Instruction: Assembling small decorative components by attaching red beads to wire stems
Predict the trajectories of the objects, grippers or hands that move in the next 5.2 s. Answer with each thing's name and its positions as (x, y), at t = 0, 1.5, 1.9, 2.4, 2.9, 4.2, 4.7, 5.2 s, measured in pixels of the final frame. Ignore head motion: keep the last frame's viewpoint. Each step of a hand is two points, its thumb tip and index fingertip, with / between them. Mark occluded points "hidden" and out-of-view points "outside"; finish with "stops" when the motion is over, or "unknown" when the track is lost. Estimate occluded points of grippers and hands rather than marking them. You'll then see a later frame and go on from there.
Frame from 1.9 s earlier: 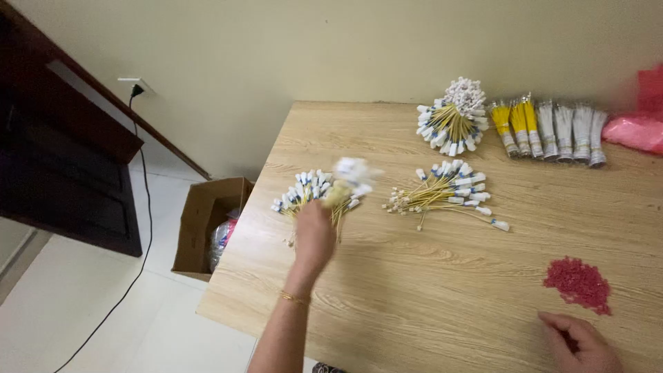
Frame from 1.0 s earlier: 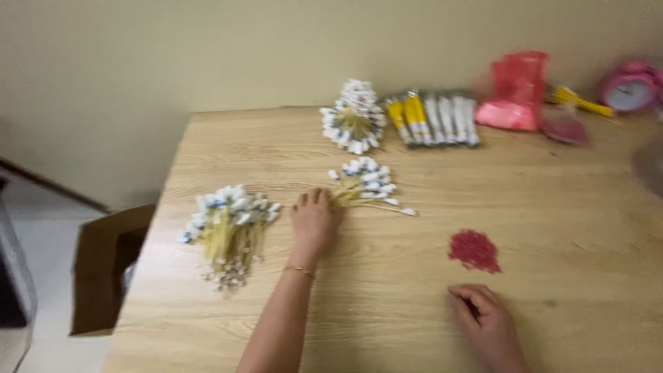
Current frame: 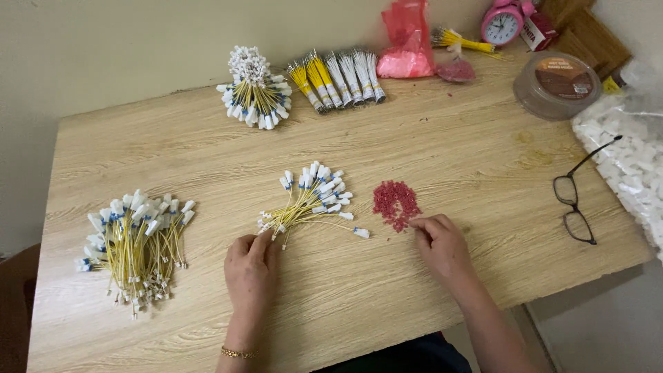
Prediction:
single yellow wire with white connector: hidden (308, 264) (310, 269) (312, 270) (313, 267) (319, 269) (321, 271) (319, 278)
left hand: (275, 243)/(270, 233) (280, 260)/(280, 255) (289, 266)/(289, 257) (284, 266)/(286, 267) (289, 271)/(279, 257) (296, 275)/(288, 262) (298, 277)/(290, 262) (294, 285)/(290, 275)
right hand: (418, 231)/(410, 224) (317, 273)/(315, 268) (304, 268)/(299, 264) (301, 273)/(296, 268) (299, 269)/(296, 267) (302, 277)/(303, 273) (304, 280)/(303, 275) (297, 286)/(291, 284)

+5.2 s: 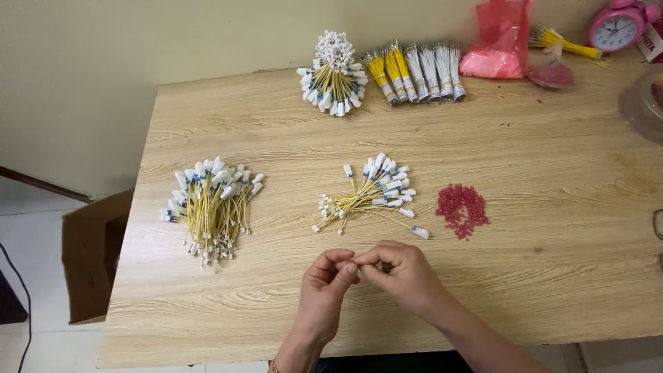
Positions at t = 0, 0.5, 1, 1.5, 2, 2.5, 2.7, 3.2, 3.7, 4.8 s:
single yellow wire with white connector: hidden hidden hidden hidden hidden hidden hidden hidden (372, 215) (380, 251)
left hand: (354, 267)/(350, 257) (323, 214)/(322, 201) (335, 215)/(328, 207) (328, 203)/(323, 198) (324, 215)/(322, 209) (322, 217)/(321, 209) (320, 212)/(318, 208) (326, 201)/(321, 195) (336, 218)/(336, 210) (360, 248)/(356, 230)
right hand: (359, 268)/(354, 265) (382, 252)/(376, 246) (478, 247)/(462, 234) (470, 244)/(471, 237) (441, 236)/(446, 237) (436, 246)/(438, 245) (432, 244)/(429, 237) (430, 257)/(428, 248) (401, 243)/(396, 236) (365, 252)/(363, 249)

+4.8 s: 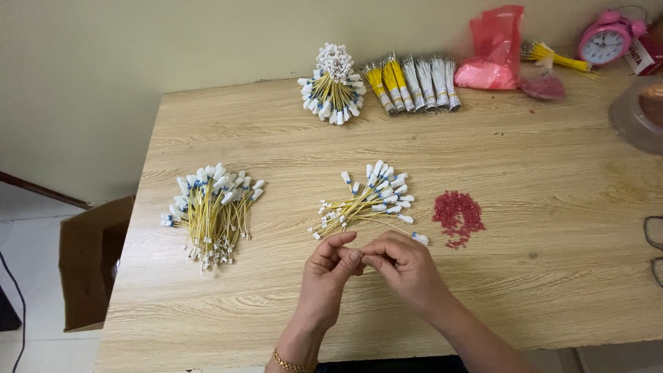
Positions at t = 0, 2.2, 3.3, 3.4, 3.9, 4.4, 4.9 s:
single yellow wire with white connector: (377, 258) (407, 255) stops
single yellow wire with white connector: hidden hidden (372, 236) (373, 237) (378, 252) (365, 266) (368, 265)
left hand: (358, 255)/(354, 237) (331, 204)/(328, 192) (331, 240)/(330, 234) (335, 244)/(334, 238) (343, 253)/(343, 247) (348, 259)/(350, 256) (341, 256)/(344, 259)

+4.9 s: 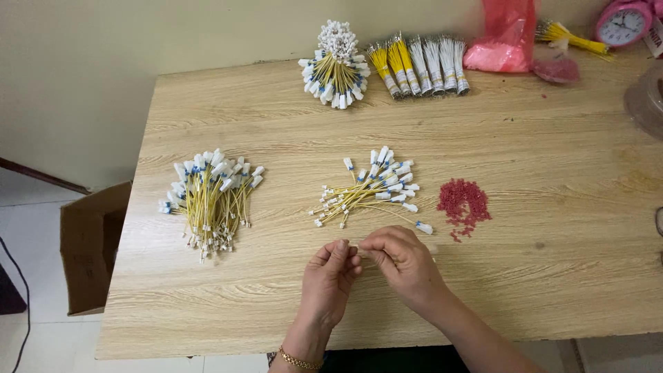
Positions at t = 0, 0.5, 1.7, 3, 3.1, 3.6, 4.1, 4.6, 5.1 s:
left hand: (344, 245)/(346, 247) (342, 241)/(350, 250) (353, 250)/(356, 256) (336, 209)/(332, 203) (325, 215)/(316, 204) (368, 242)/(386, 234) (232, 172)/(239, 151) (208, 170)/(209, 162) (132, 149)/(134, 133)
right hand: (367, 251)/(362, 247) (358, 251)/(352, 246) (366, 254)/(360, 250) (475, 247)/(474, 238) (473, 244)/(472, 237) (470, 232)/(476, 235) (482, 239)/(485, 236) (489, 233)/(485, 230) (486, 238)/(487, 229)

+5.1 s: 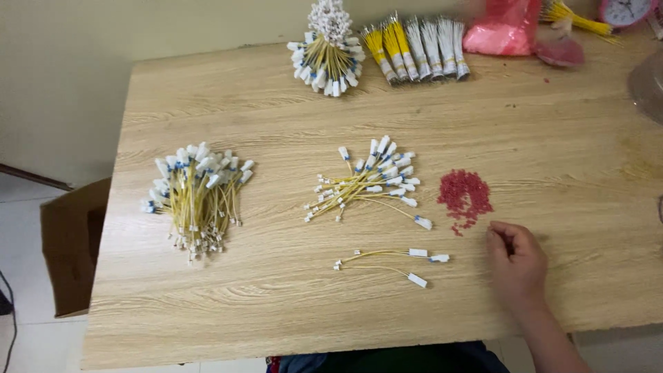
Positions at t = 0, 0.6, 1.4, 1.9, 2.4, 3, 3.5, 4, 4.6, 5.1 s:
single yellow wire with white connector: hidden hidden hidden hidden hidden hidden (345, 203) (358, 252) (365, 259) (370, 259)
left hand: (92, 156)/(93, 137) (292, 217)/(293, 207) (308, 208)/(306, 203) (313, 211)/(312, 209) (311, 212)/(311, 206) (313, 213)/(310, 207) (311, 216)/(308, 209) (336, 254)/(346, 260) (348, 254)/(351, 263) (353, 255)/(358, 266)
right hand: (494, 235)/(495, 226) (493, 238)/(493, 230) (488, 239)/(486, 231) (488, 240)/(486, 232) (488, 241)/(485, 233) (487, 242)/(484, 233) (453, 243)/(452, 234) (353, 261)/(338, 258) (359, 262)/(347, 253) (358, 264)/(355, 253)

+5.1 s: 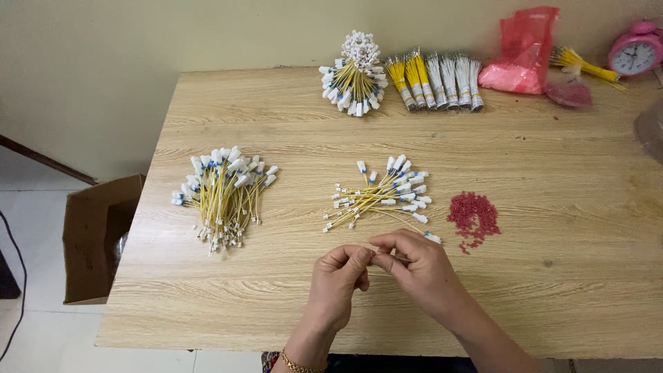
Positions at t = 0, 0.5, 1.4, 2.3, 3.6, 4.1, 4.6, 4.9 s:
single yellow wire with white connector: (383, 255) (386, 259) (390, 261) (392, 258) (394, 266) stops
single yellow wire with white connector: hidden hidden hidden hidden hidden (369, 198) (369, 232) (376, 243)
left hand: (368, 250)/(371, 261) (368, 252)/(371, 265) (372, 254)/(373, 267) (370, 250)/(374, 265) (340, 197)/(341, 191) (338, 203)/(337, 194) (343, 247)/(342, 239) (352, 257)/(353, 249)
right hand: (373, 257)/(371, 246) (374, 262)/(371, 255) (380, 264)/(374, 263) (380, 259)/(377, 254) (438, 253)/(430, 242) (475, 258)/(474, 253) (476, 255)/(476, 255) (454, 262)/(455, 255)

